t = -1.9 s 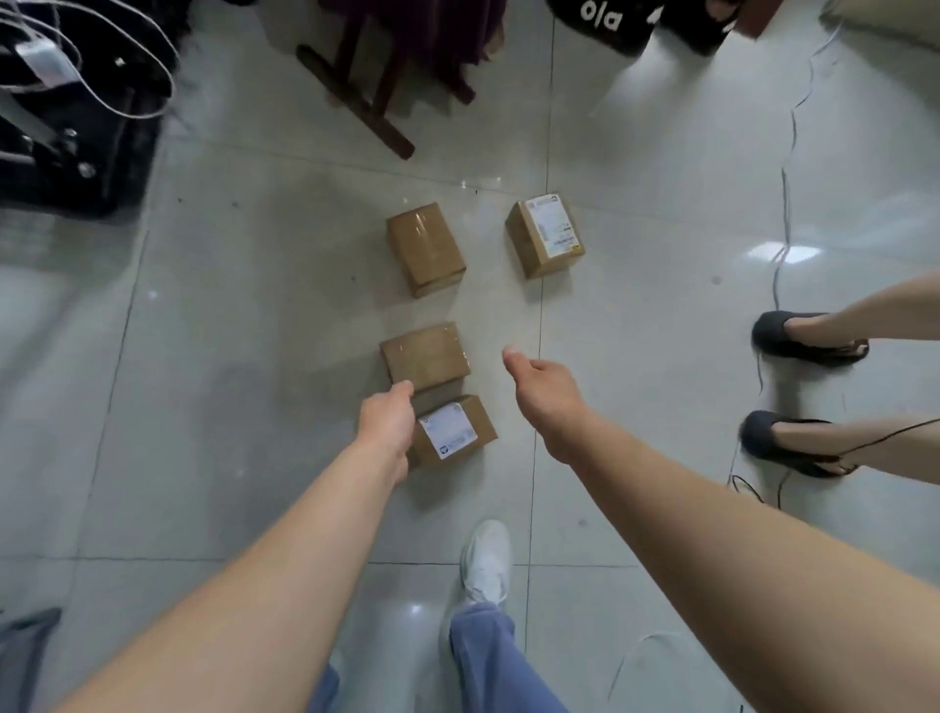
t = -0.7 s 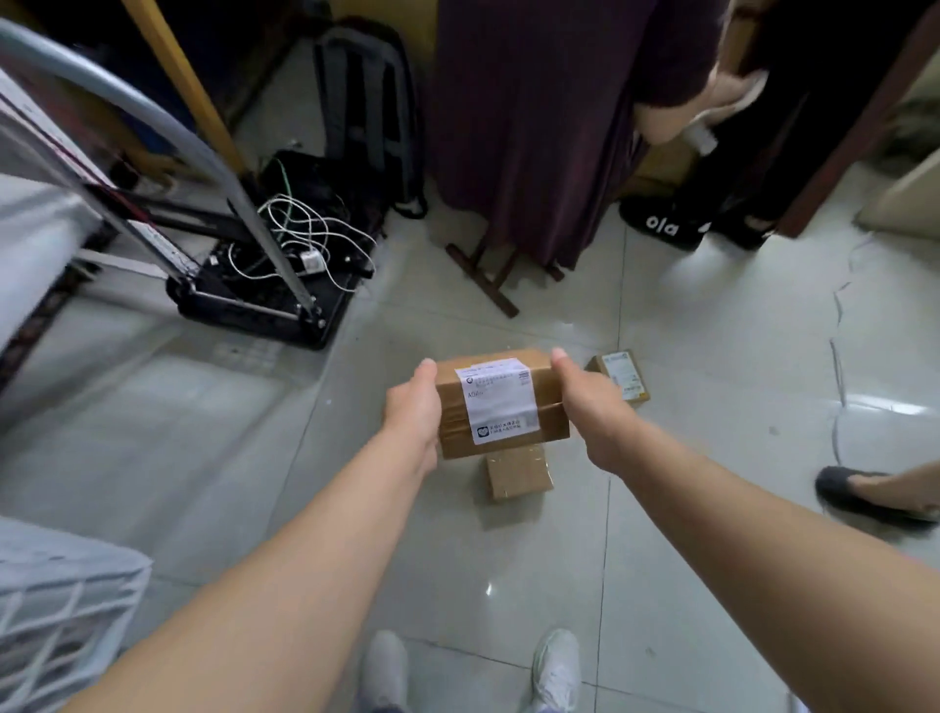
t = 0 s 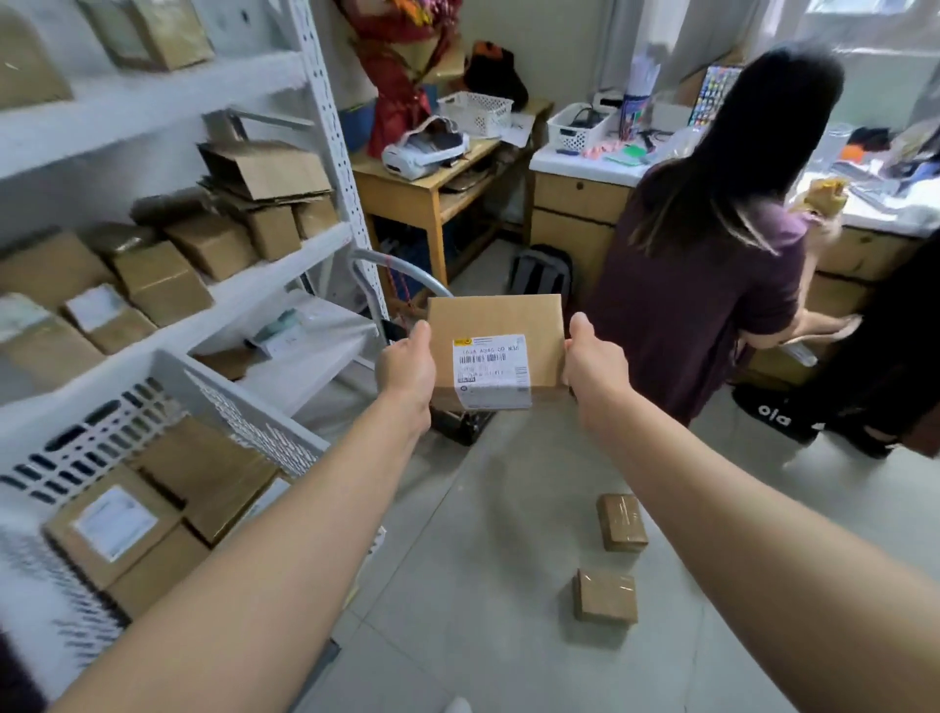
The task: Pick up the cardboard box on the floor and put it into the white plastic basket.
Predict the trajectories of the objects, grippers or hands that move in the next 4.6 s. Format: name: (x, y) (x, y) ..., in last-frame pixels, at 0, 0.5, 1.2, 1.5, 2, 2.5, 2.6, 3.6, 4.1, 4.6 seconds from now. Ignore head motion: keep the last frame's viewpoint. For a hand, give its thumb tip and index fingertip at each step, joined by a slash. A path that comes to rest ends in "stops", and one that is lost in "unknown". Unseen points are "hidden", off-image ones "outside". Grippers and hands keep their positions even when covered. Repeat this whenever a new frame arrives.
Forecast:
small cardboard box with white label: (496, 350) (337, 417) (94, 498) (78, 493) (81, 482) (83, 487) stops
left hand: (421, 324)/(442, 342) (230, 413)/(251, 421) outside/(7, 533) outside/(0, 526) outside/(31, 517) outside/(35, 510) outside/(31, 513) outside (243, 341)/(270, 347) (667, 386)/(676, 402)
right hand: (578, 318)/(559, 349) (421, 315)/(415, 365) (152, 407)/(173, 436) (117, 416)/(159, 432) (88, 420)/(123, 447) (98, 435)/(138, 456) (102, 436)/(138, 457) (53, 356)/(54, 387) (312, 338)/(320, 371) (788, 437)/(755, 451)

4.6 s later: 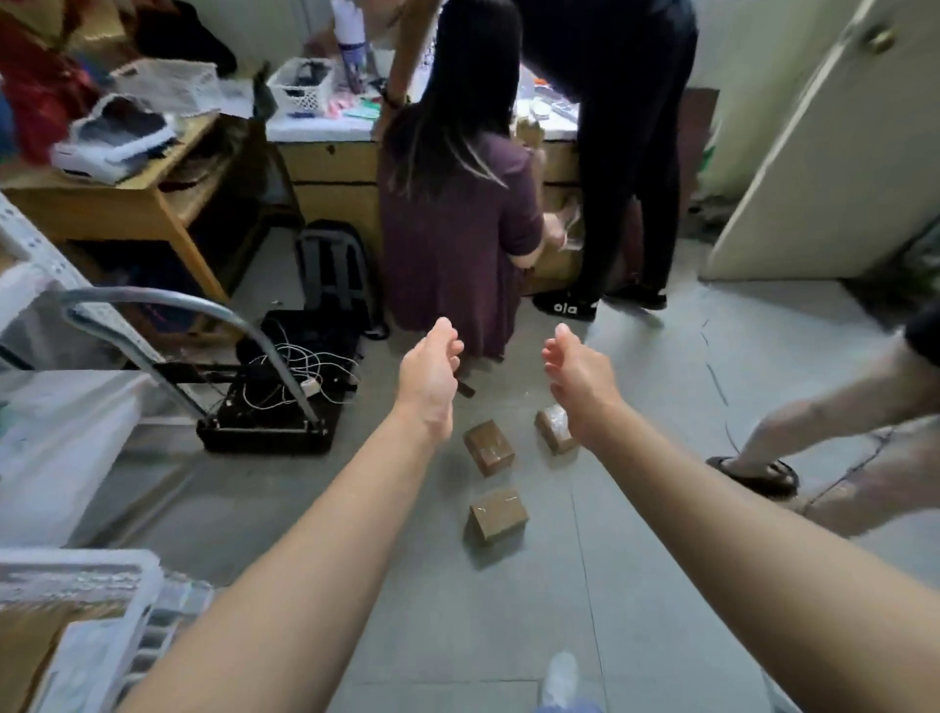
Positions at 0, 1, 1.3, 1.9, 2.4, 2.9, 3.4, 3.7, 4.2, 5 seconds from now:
taped brown cardboard box: (498, 516) (498, 516) (498, 516) (495, 501) (479, 398) (385, 312) (225, 410) (33, 538) outside outside
left hand: (452, 326)/(465, 337) (480, 429)/(489, 439) (473, 480)/(478, 492) (471, 488)/(479, 498) (437, 389)/(445, 402) (308, 317)/(335, 324) (43, 450)/(126, 454) outside outside outside
right hand: (555, 330)/(538, 352) (537, 418)/(536, 436) (524, 463)/(522, 477) (510, 473)/(513, 490) (508, 364)/(503, 381) (442, 263)/(426, 300) (266, 292)/(263, 357) (50, 392)/(88, 439) outside outside

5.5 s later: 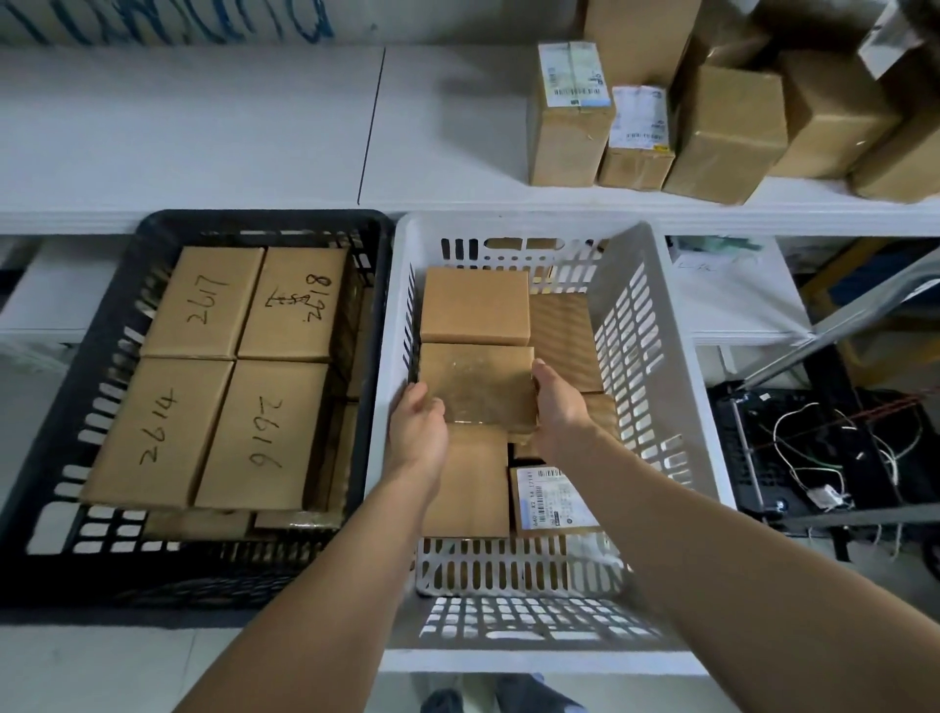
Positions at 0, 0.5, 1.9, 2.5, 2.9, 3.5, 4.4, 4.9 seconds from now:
left hand: (435, 398)/(423, 376) (429, 368)/(430, 350) unknown
right hand: (526, 357)/(514, 375) (553, 345)/(541, 369) unknown

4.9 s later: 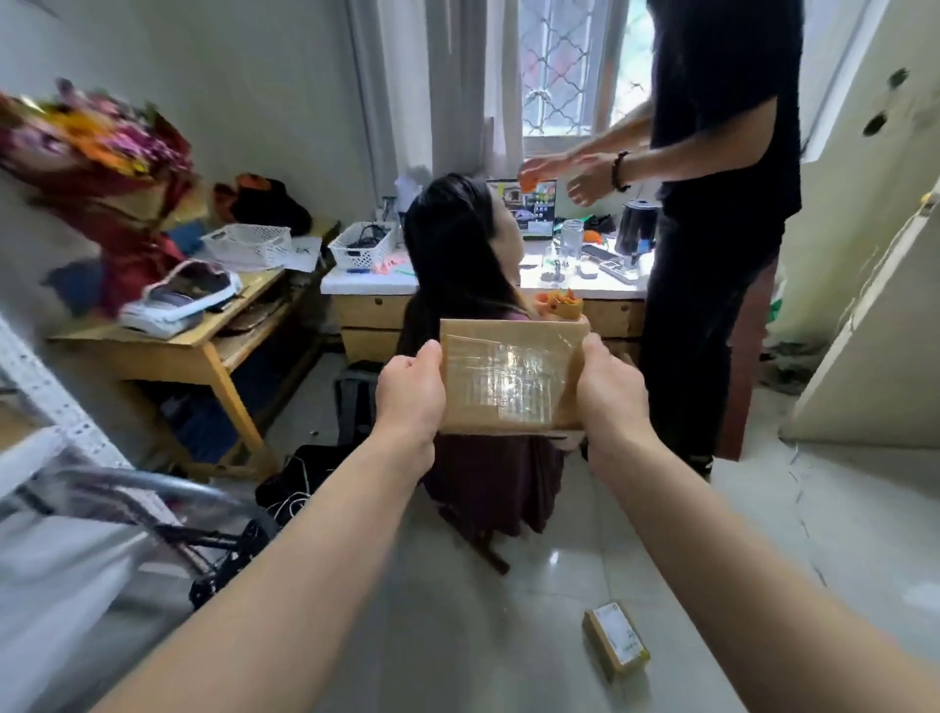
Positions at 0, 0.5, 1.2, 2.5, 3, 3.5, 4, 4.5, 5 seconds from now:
brown cardboard box with shiny tape: (513, 376) (225, 477) hidden outside outside stops
left hand: (430, 342)/(444, 366) (55, 486)/(97, 510) unknown
right hand: (595, 330)/(564, 362) (312, 382)/(290, 421) outside outside outside outside (122, 639)/(84, 672) (715, 484)/(682, 504) (788, 524)/(756, 532)

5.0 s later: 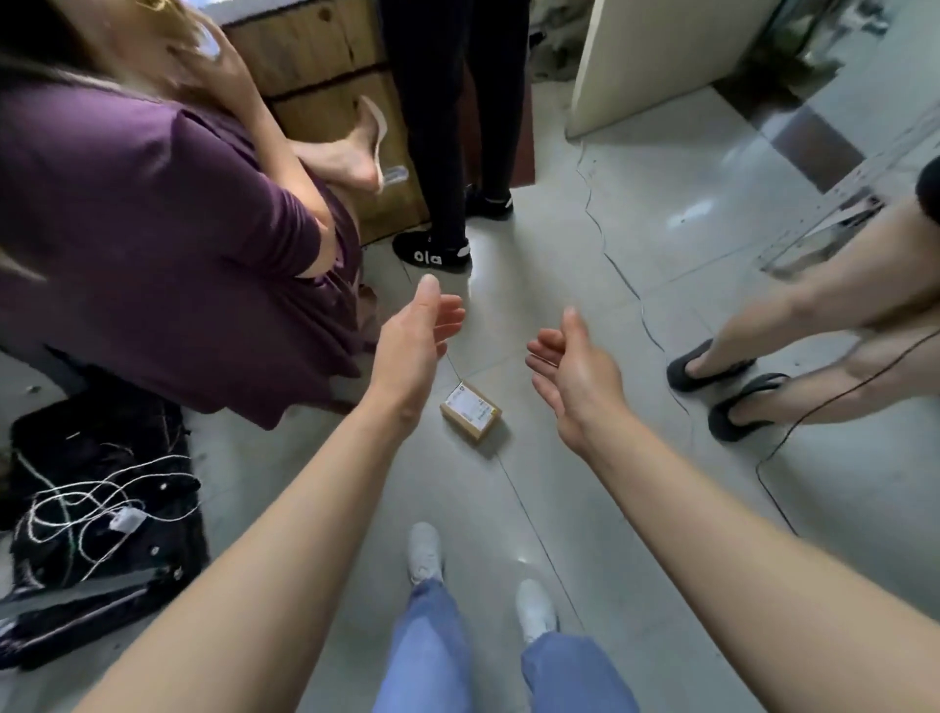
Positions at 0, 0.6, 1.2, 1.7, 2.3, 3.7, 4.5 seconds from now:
cardboard box with white and yellow label: (470, 410) (470, 410) (471, 408) (458, 369) (262, 461) hidden outside
left hand: (428, 276)/(467, 300) (455, 343)/(462, 360) (458, 385)/(459, 396) (428, 348)/(441, 362) (117, 492)/(195, 496) unknown
right hand: (565, 310)/(533, 338) (509, 362)/(497, 379) (495, 400)/(480, 408) (489, 349)/(475, 362) (304, 370)/(294, 421) unknown

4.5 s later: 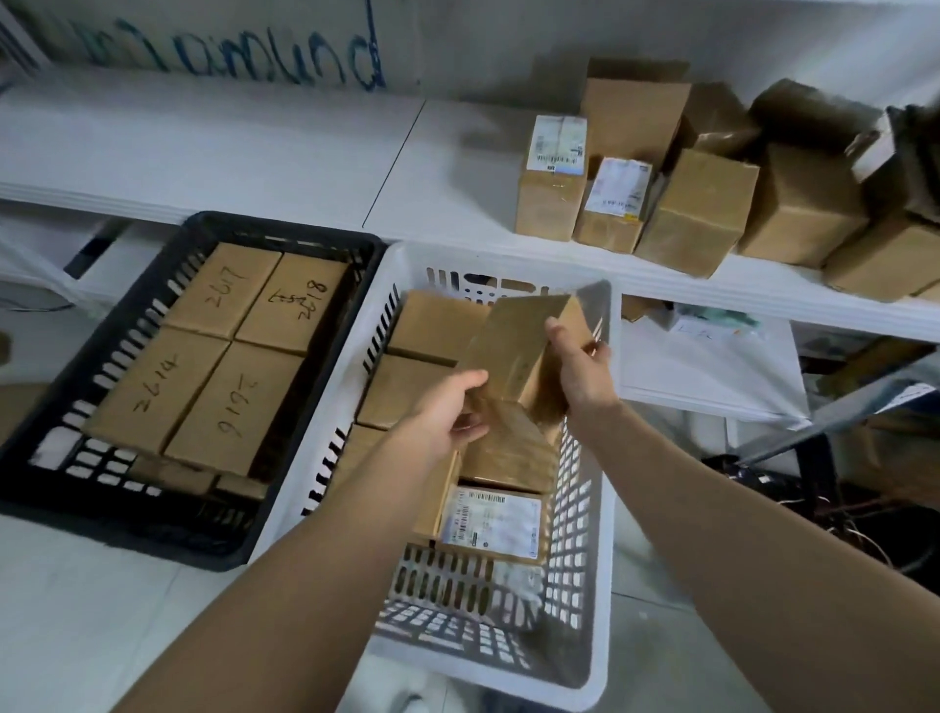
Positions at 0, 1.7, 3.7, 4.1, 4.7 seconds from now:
left hand: (489, 378)/(482, 393) (363, 420)/(364, 426) unknown
right hand: (549, 321)/(578, 339) (462, 391)/(465, 406) unknown

